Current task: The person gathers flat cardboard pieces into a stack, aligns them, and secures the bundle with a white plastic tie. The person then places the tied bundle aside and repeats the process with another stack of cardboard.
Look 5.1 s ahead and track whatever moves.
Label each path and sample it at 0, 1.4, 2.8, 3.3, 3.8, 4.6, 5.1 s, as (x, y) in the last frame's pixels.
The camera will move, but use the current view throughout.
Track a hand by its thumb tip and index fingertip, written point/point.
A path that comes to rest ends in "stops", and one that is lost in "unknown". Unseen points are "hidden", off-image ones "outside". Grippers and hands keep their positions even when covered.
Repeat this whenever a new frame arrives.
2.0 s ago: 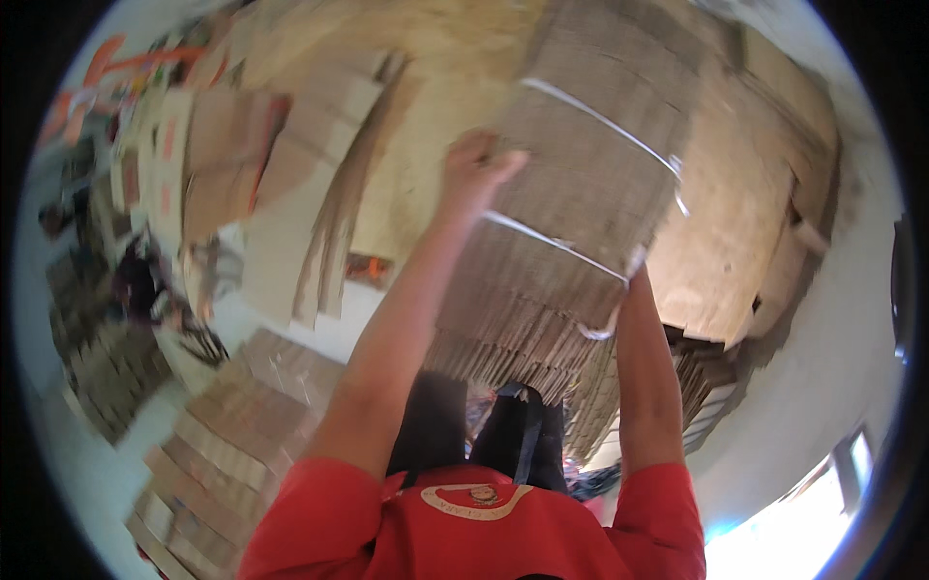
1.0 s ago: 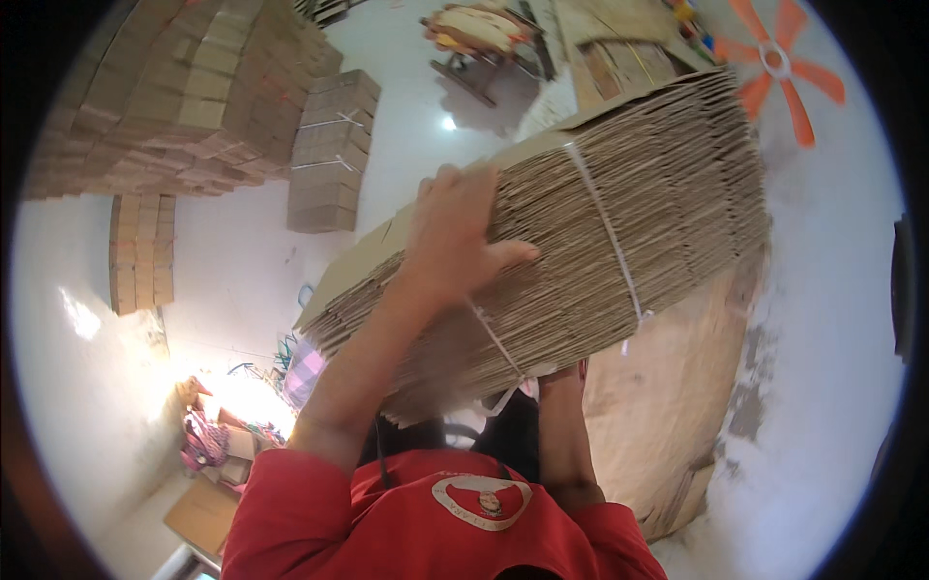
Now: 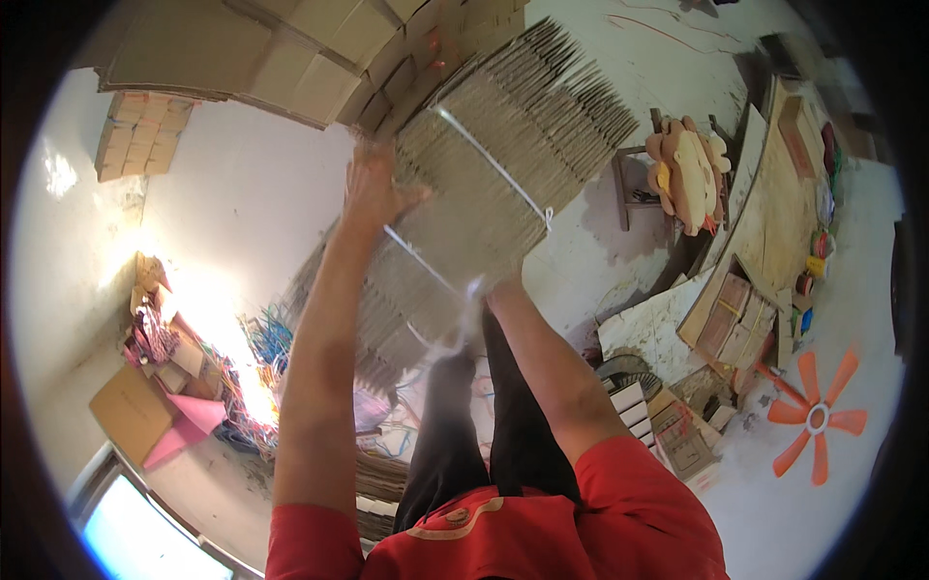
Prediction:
tied bundle of flat cardboard: (457, 210) (434, 190) stops
white plastic tie: hidden hidden hidden (268, 385) (258, 410) (262, 430) (239, 484)
left hand: (421, 194)/(397, 141) (413, 539)/(414, 534) (307, 556)/(307, 548) (319, 553)/(320, 545) (314, 549)/(317, 543) (300, 541)/(303, 535) (237, 523)/(247, 519)
right hand: (502, 221)/(494, 218) (481, 395)/(490, 388) (262, 398)/(261, 396) (272, 384)/(270, 382) (260, 416)/(261, 415) (261, 434)/(264, 434) (247, 517)/(245, 513)

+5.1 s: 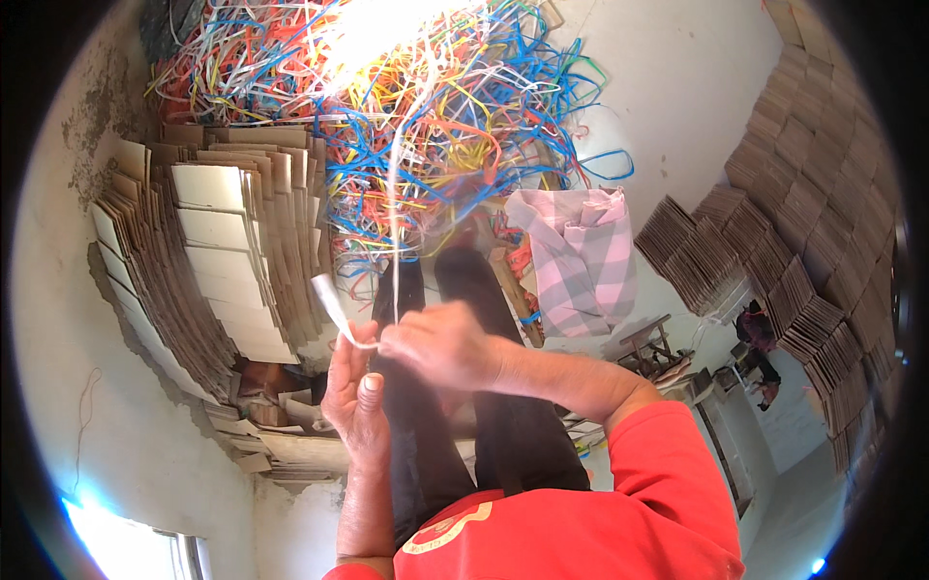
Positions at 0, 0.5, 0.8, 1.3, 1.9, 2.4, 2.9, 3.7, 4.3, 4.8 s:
white plastic tie: (395, 217) (398, 284) (390, 262) (326, 393) (361, 411) (340, 411) (340, 444) (322, 389) (387, 569) (453, 520)
white plastic tie: hidden hidden hidden hidden (472, 30) (597, 79) (490, 340) (433, 319) (391, 412) (440, 436)
left hand: (371, 371)/(355, 332) (265, 418)/(278, 421) (239, 447)/(245, 449) (300, 502)/(301, 500) (334, 465)/(335, 469) (325, 431)/(326, 433) (340, 468)/(377, 410) (240, 448)/(239, 435) outside/(334, 578) (420, 555)/(420, 548)
right hand: (390, 346)/(397, 339) (456, 216)/(458, 216) (504, 118)/(505, 120) (465, 25)/(464, 26) (449, 39)/(451, 42) (623, 111)/(613, 109) (512, 416)/(490, 421) (620, 246)/(614, 249) (396, 561)/(342, 550) (448, 524)/(461, 521)

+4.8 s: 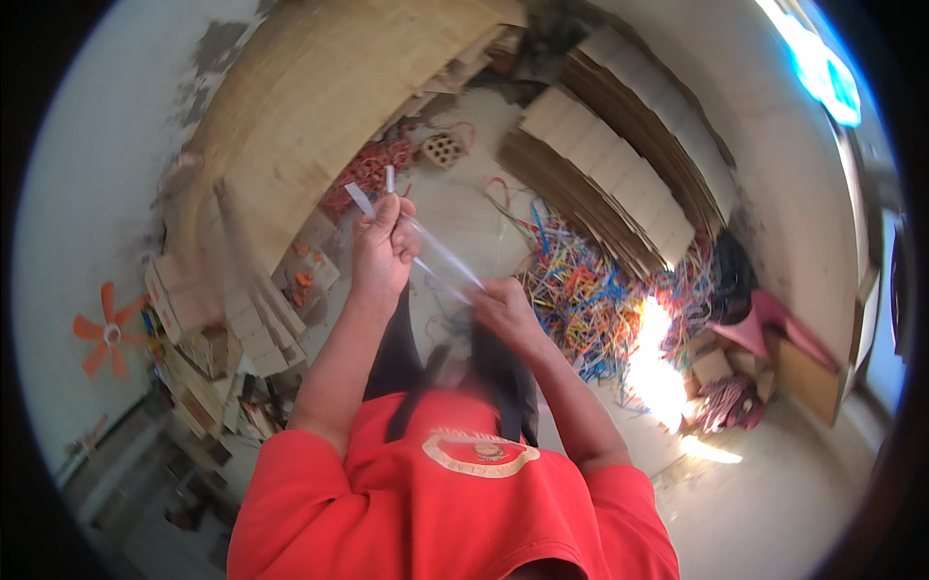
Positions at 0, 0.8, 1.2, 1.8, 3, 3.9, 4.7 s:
white plastic tie: (440, 280) (310, 169) (320, 166) (303, 177) (303, 177) hidden hidden
white plastic tie: (447, 255) (337, 146) (335, 126) (322, 125) (322, 125) hidden hidden
thin batch of flat cardboard pieces: (254, 304) (254, 304) (254, 304) (254, 304) (223, 304) (560, 212) (638, 181)
left hand: (392, 196)/(410, 207) (223, 247)/(226, 242) (236, 236)/(241, 235) (237, 293)/(227, 303) (225, 365)/(215, 368) (514, 168)/(552, 143) (598, 146)/(628, 141)
right hand: (470, 288)/(470, 306) (394, 49)/(406, 46) (357, 35)/(366, 24) (286, 243)/(287, 232) (235, 306)/(232, 293) (513, 242)/(520, 229) (610, 173)/(601, 184)

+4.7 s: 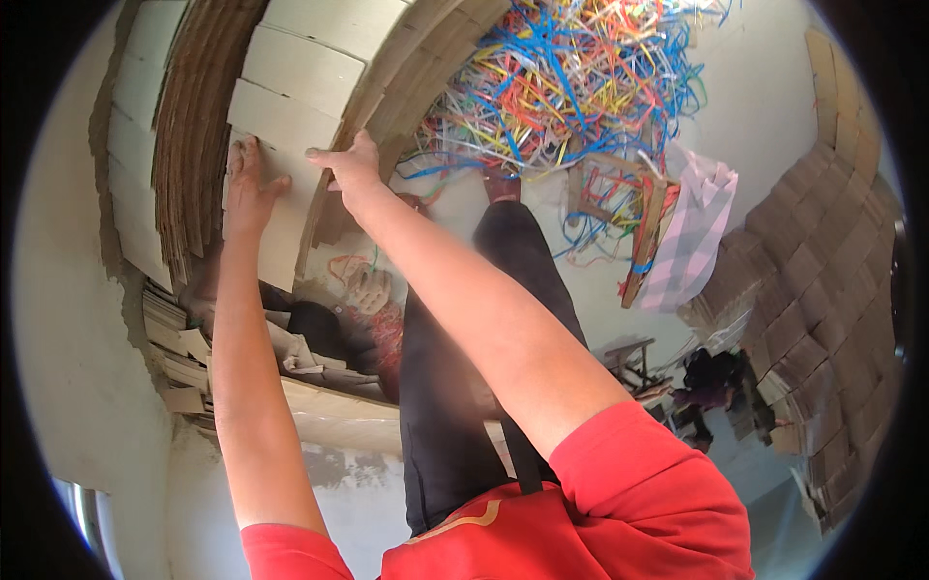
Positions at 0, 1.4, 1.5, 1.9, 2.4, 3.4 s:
thin batch of flat cardboard pieces: (298, 101) (259, 83) (259, 83) hidden hidden hidden
thin batch of flat cardboard pieces: (138, 130) (162, 78) (170, 77) (321, 64) (270, 77) (222, 96)
thick stack of flat cardboard: (370, 109) (370, 109) (370, 109) (370, 109) (370, 109) (342, 120)
left hand: (283, 179)/(251, 133) (181, 168)/(152, 134) (179, 179)/(154, 148) (294, 164)/(242, 109) (275, 156)/(232, 101) (236, 137)/(209, 104)
right hand: (311, 155)/(342, 134) (162, 71)/(196, 53) (174, 77)/(190, 66) (359, 92)/(373, 77) (427, 136)/(423, 138) (436, 114)/(416, 111)

